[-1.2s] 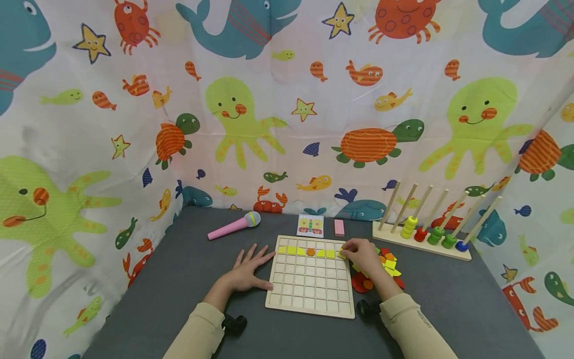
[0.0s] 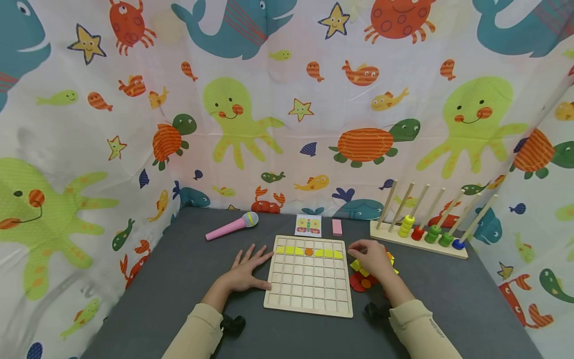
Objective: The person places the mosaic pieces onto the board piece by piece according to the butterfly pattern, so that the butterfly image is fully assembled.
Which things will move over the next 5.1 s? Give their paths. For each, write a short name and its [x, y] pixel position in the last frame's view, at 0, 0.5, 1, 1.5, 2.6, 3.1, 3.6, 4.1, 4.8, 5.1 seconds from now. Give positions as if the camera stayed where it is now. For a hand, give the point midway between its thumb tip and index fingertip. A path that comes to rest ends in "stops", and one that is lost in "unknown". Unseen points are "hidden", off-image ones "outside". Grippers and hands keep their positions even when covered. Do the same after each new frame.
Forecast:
yellow square tile: [356, 265] [356, 265] [355, 263] [356, 264] [313, 249] [290, 253] [280, 255] stops
right hand: [350, 248] [357, 260] [355, 263] [357, 265] [315, 247] [294, 250] [284, 250] [281, 253] [283, 253] [294, 249]

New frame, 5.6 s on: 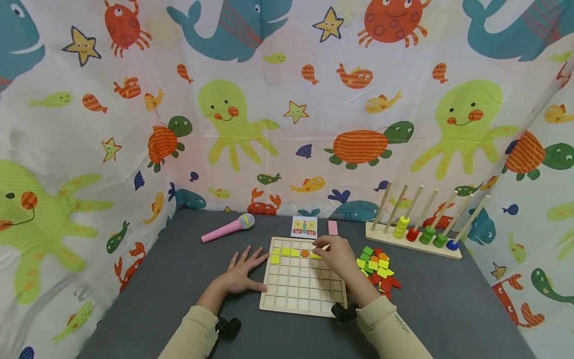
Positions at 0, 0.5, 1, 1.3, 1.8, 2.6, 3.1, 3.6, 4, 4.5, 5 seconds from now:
orange round piece: [378, 251] [378, 251] [378, 251] [378, 251] [376, 253] [367, 248] [338, 239] [312, 245] [297, 252] [286, 259] [285, 260]
right hand: [314, 247] [344, 242] [371, 245] [378, 253] [375, 257] [369, 247] [341, 236] [316, 243] [300, 250] [288, 256] [287, 254]

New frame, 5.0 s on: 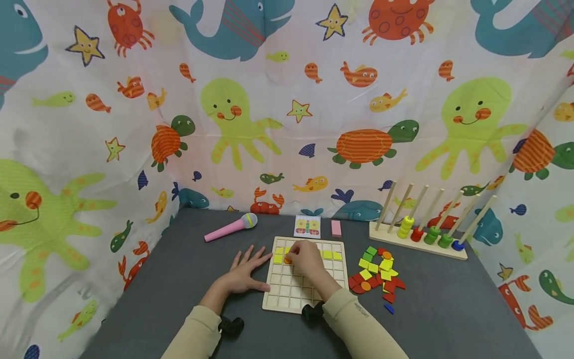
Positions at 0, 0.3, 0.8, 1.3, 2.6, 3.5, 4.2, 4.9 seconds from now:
yellow square tile: [373, 268] [373, 268] [373, 268] hidden [372, 267] [344, 255] [314, 254] [301, 259]
right hand: [290, 254] [298, 252] [320, 249] [341, 249] [373, 265] [346, 254] [316, 250] [304, 254]

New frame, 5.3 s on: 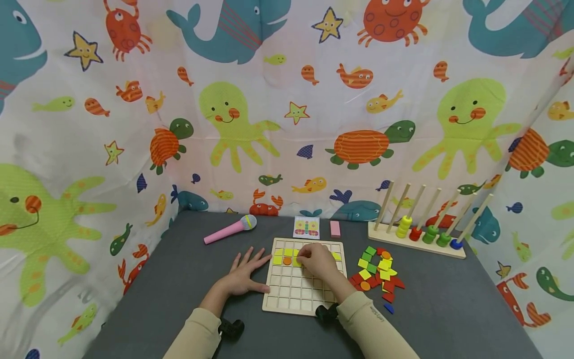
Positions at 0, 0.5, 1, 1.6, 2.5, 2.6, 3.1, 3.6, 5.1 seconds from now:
green square tile: hidden hidden [372, 269] [371, 268] [371, 267] [371, 267] [368, 264] [349, 253] [307, 261]
right hand: [299, 258] [300, 258] [315, 256] [351, 259] [371, 264] [371, 265] [370, 263] [350, 252] [309, 258]

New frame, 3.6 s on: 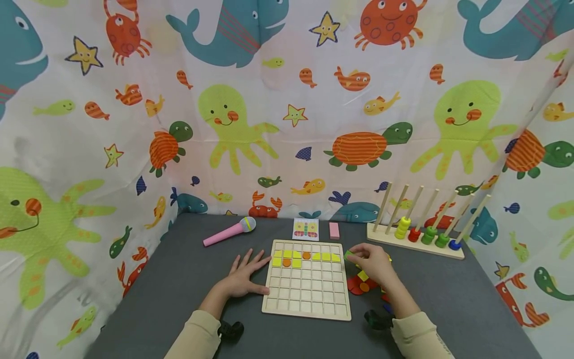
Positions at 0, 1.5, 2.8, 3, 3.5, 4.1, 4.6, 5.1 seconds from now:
green square tile: [348, 254] [306, 262] stops
yellow square tile: [361, 264] [361, 264] hidden hidden hidden [360, 264] [349, 262] [322, 264]
right hand: [349, 254] [308, 259] [325, 254] [333, 254] [356, 259] [362, 264] [350, 260] [326, 259]

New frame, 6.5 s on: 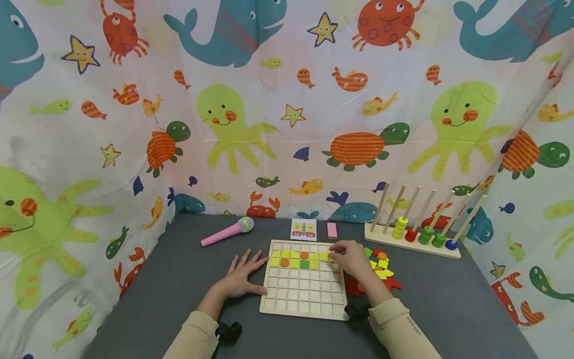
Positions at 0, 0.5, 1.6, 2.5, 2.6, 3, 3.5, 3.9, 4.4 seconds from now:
orange round piece: [382, 255] hidden [381, 255] [352, 249] [346, 250] [329, 259] [323, 264] stops
right hand: [331, 251] [358, 245] [385, 255] [354, 247] [349, 247] [332, 256] [325, 261] [326, 262] [347, 253]

